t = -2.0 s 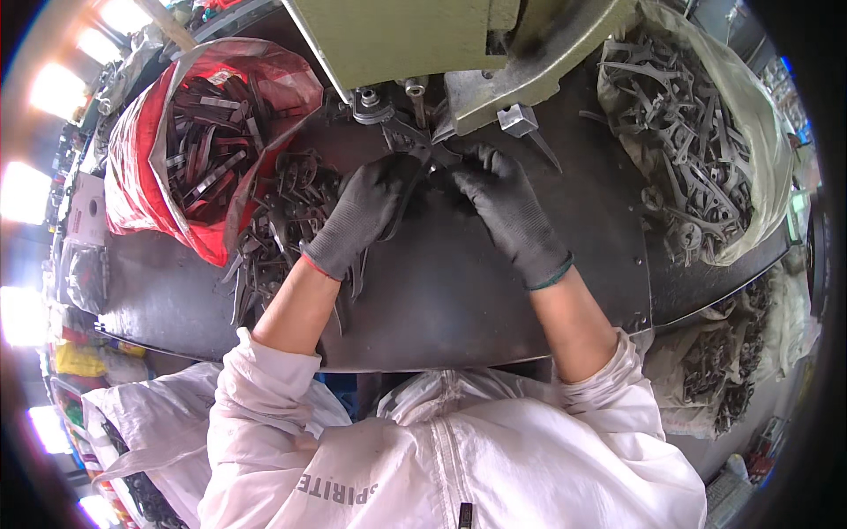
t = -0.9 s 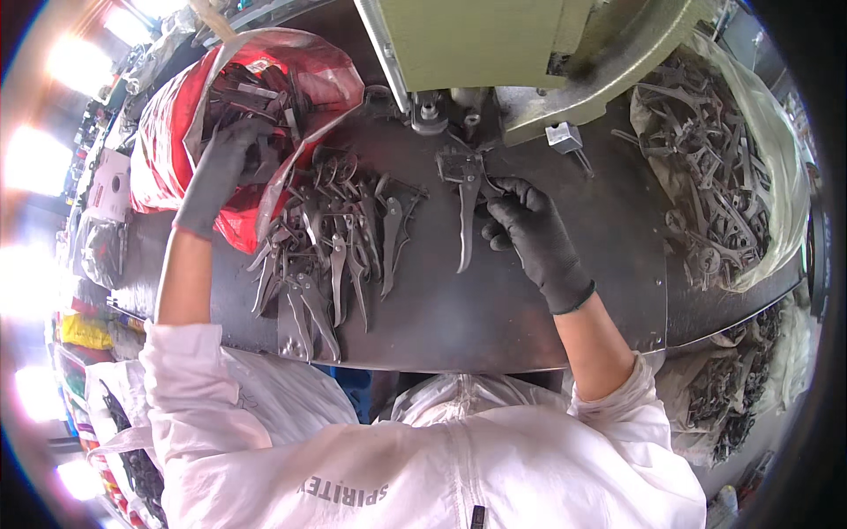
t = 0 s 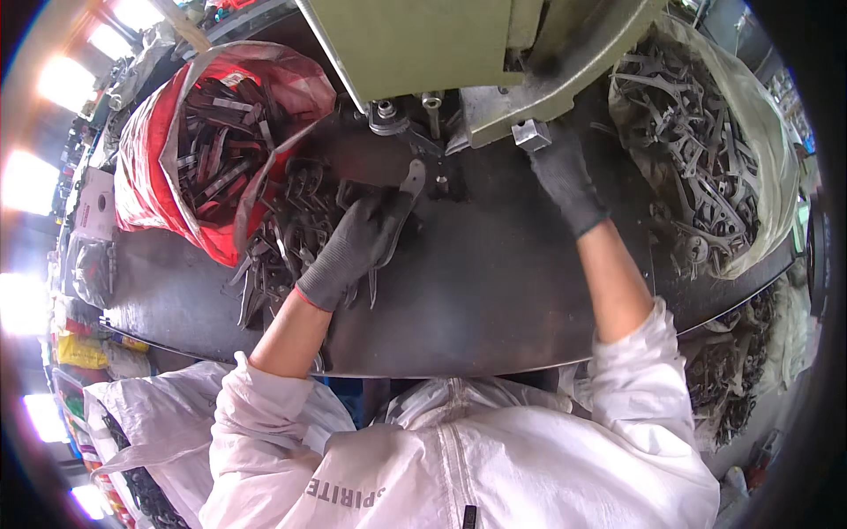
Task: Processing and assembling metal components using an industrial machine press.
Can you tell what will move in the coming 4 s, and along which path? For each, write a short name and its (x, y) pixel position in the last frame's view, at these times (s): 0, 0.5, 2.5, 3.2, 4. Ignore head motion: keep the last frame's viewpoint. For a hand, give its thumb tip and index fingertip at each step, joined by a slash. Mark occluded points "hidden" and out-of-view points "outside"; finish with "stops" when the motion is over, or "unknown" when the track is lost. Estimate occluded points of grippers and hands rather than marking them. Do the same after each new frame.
metal lever handle: (405, 201) (418, 197) (390, 275) stops
cast metal plier frame: hidden (461, 167) hidden (359, 201) (359, 201)
metal lever handle: hidden hidden (403, 201) (412, 196) (425, 189)
cast metal plier frame: hidden hidden hidden (630, 182) (486, 163)
left hand: (406, 218)/(409, 198) (412, 183)/(426, 174) (397, 216)/(392, 192) (567, 309)/(584, 298) (420, 192)/(423, 180)
right hand: (524, 140)/(524, 128) (467, 180)/(461, 164) (607, 119)/(616, 105) (631, 199)/(624, 174) (489, 170)/(480, 154)

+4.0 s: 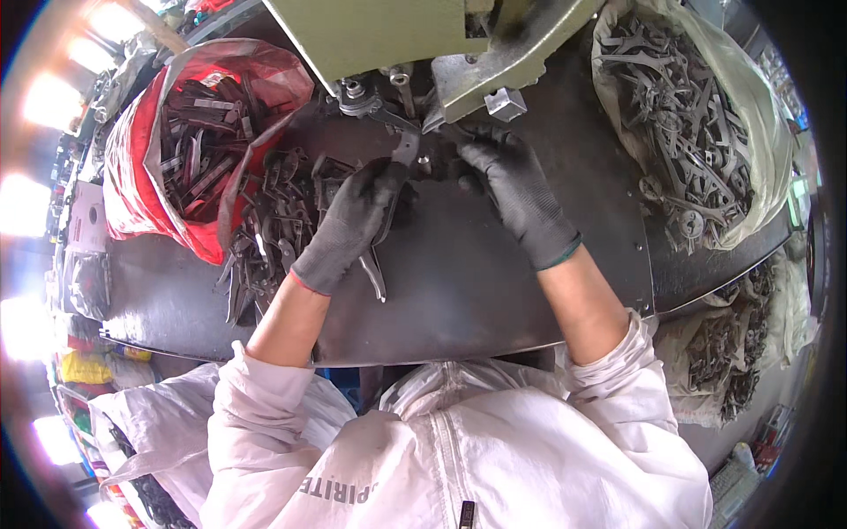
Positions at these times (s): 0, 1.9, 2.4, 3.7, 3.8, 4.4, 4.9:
metal lever handle: (400, 169) (362, 188) (353, 274) stops
cast metal plier frame: (457, 136) (402, 154) (338, 190) stops
metal lever handle: hidden (214, 159) (343, 217) (379, 197) (391, 194) (440, 193) (370, 172)
bunch of cast metal plier frames: (682, 139) (682, 139) (682, 139) (663, 128) (666, 145) (650, 96) (644, 130)
left hand: (397, 174)/(400, 162) (204, 161)/(211, 138) (374, 241)/(372, 223) (407, 217)/(407, 210) (412, 216)/(413, 209) (461, 216)/(460, 210) (382, 187)/(383, 184)
right hand: (466, 147)/(456, 132) (425, 181)/(425, 157) (720, 244)/(726, 253) (637, 148)/(647, 142) (708, 181)/(723, 186) (623, 131)/(652, 108) (552, 129)/(542, 124)

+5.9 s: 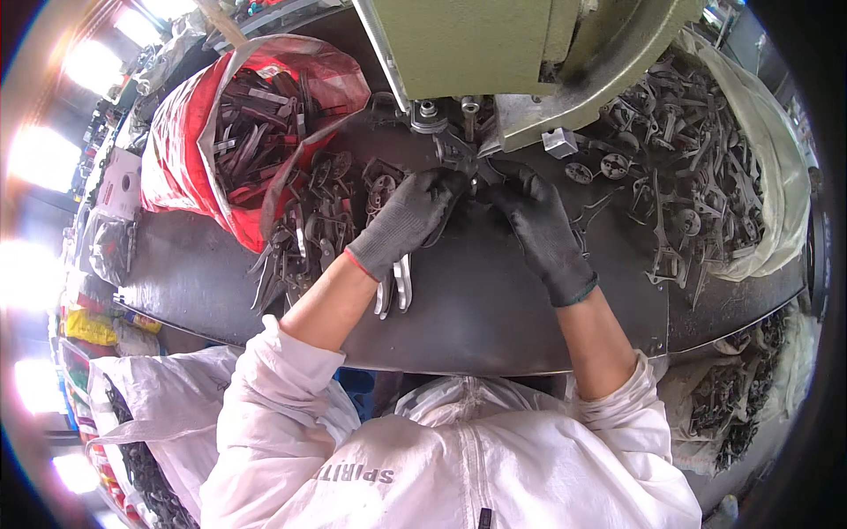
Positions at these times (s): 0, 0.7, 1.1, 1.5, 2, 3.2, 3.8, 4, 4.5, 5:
metal lever handle: (447, 196) (446, 203) (451, 208) (460, 215) (396, 243) (396, 243) (396, 243) (396, 243) hidden hidden
cast metal plier frame: (487, 172) (478, 175) (481, 182) (489, 188) (391, 185) (391, 185) (391, 185) hidden hidden hidden
metal lever handle: hidden hidden hidden (324, 148) (428, 201) (446, 196) (471, 218) (463, 221) (434, 226) (402, 230)
cast metal plier frame: hidden hidden hidden hidden (591, 182) (480, 170) (491, 182) (489, 187) (407, 176) (407, 176)
metal lever handle: hidden hidden hidden hidden hidden hidden (314, 140) (392, 209) (431, 206) (450, 189)
left hand: (453, 187)/(463, 177) (306, 123)/(305, 110) (252, 168)/(253, 164) (329, 141)/(330, 119) (426, 201)/(422, 196) (261, 157)/(258, 153) (328, 158)/(311, 144) (407, 227)/(396, 198) (433, 218)/(419, 207) (448, 195)/(453, 181)
right hand: (491, 188)/(486, 168) (491, 198)/(485, 184) (493, 203)/(485, 186) (490, 212)/(484, 197) (592, 213)/(576, 203) (494, 184)/(485, 171) (492, 204)/(484, 202) (489, 206)/(481, 201) (520, 130)/(516, 107) (516, 170)/(509, 154)

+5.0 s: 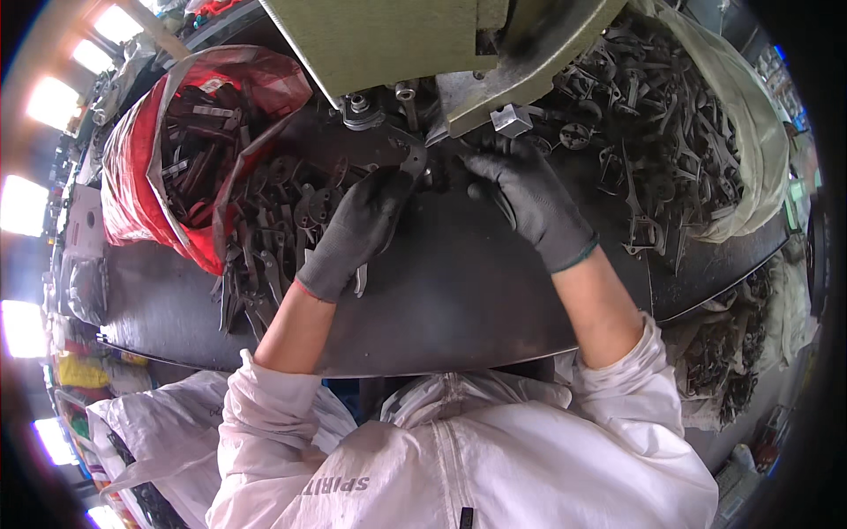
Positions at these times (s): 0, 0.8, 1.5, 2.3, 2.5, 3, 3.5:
metal lever handle: (404, 183) (414, 201) (436, 210) (377, 267) (364, 281) stops
cast metal plier frame: (479, 161) (453, 165) (447, 176) (365, 180) (346, 182) stops
metal lever handle: hidden hidden hidden (417, 191) (408, 196) (396, 188) (394, 190)
cast metal plier frame: hidden hidden hidden hidden hidden (505, 160) (424, 169)
left hand: (403, 189)/(408, 174) (340, 141)/(341, 126) (200, 165)/(200, 160) (408, 205)/(418, 206) (407, 219)/(399, 196) (387, 188)/(396, 183) (400, 197)/(400, 182)
right hand: (472, 155)/(462, 139) (460, 180)/(450, 168) (453, 185)/(443, 178) (436, 177)/(436, 166) (507, 102)/(515, 105) (511, 177)/(502, 148) (443, 182)/(437, 161)

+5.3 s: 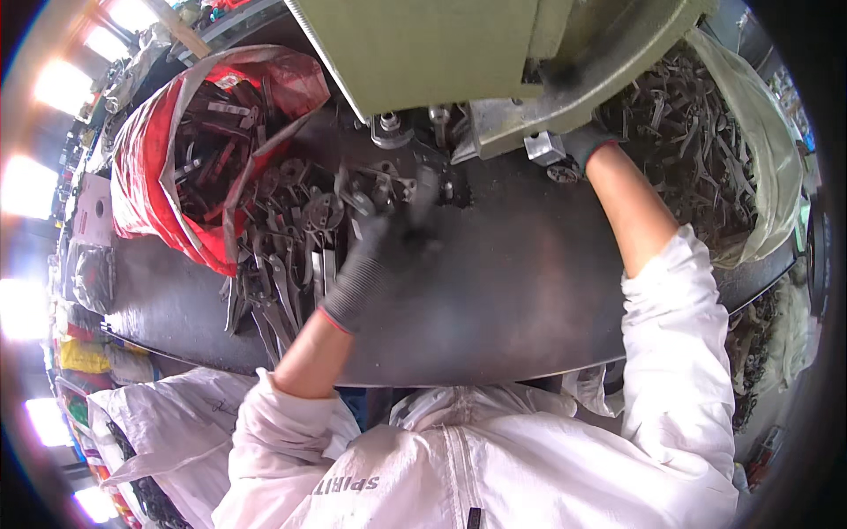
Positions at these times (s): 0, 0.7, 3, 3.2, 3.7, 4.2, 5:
bunch of assembled metal pliers: (294, 245) (294, 245) (285, 255) (295, 245) (285, 229) (285, 186) (367, 292)
left hand: (427, 219)/(437, 211) (409, 213)/(420, 196) (305, 312)/(239, 296) (287, 314)/(220, 289) (272, 286)/(263, 262) (261, 221)/(264, 203) (358, 357)/(346, 336)
right hand: (518, 104)/(513, 85) (454, 196)/(445, 172) (380, 245)/(377, 203) (386, 246)/(375, 213) (344, 217)/(338, 187) (340, 163)/(326, 147) (428, 331)/(414, 316)

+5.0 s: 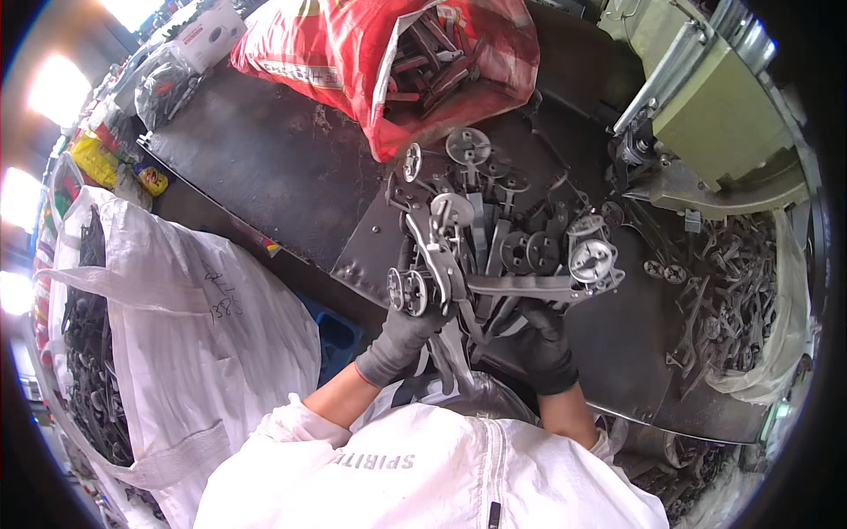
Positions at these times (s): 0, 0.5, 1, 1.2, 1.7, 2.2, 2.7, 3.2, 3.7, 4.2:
bunch of assembled metal pliers: (490, 251) (456, 246) hidden hidden hidden hidden hidden hidden hidden hidden
metal lever handle: hidden hidden hidden hidden hidden hidden (460, 74) (562, 201) (573, 204) (556, 222)
cast metal plier frame: hidden hidden hidden hidden hidden hidden (691, 294) (658, 264) (608, 208) (592, 215)
left hand: (447, 302)/(445, 277) (475, 321)/(463, 266) unknown
right hand: (519, 312)/(515, 293) (609, 277)/(588, 255) unknown

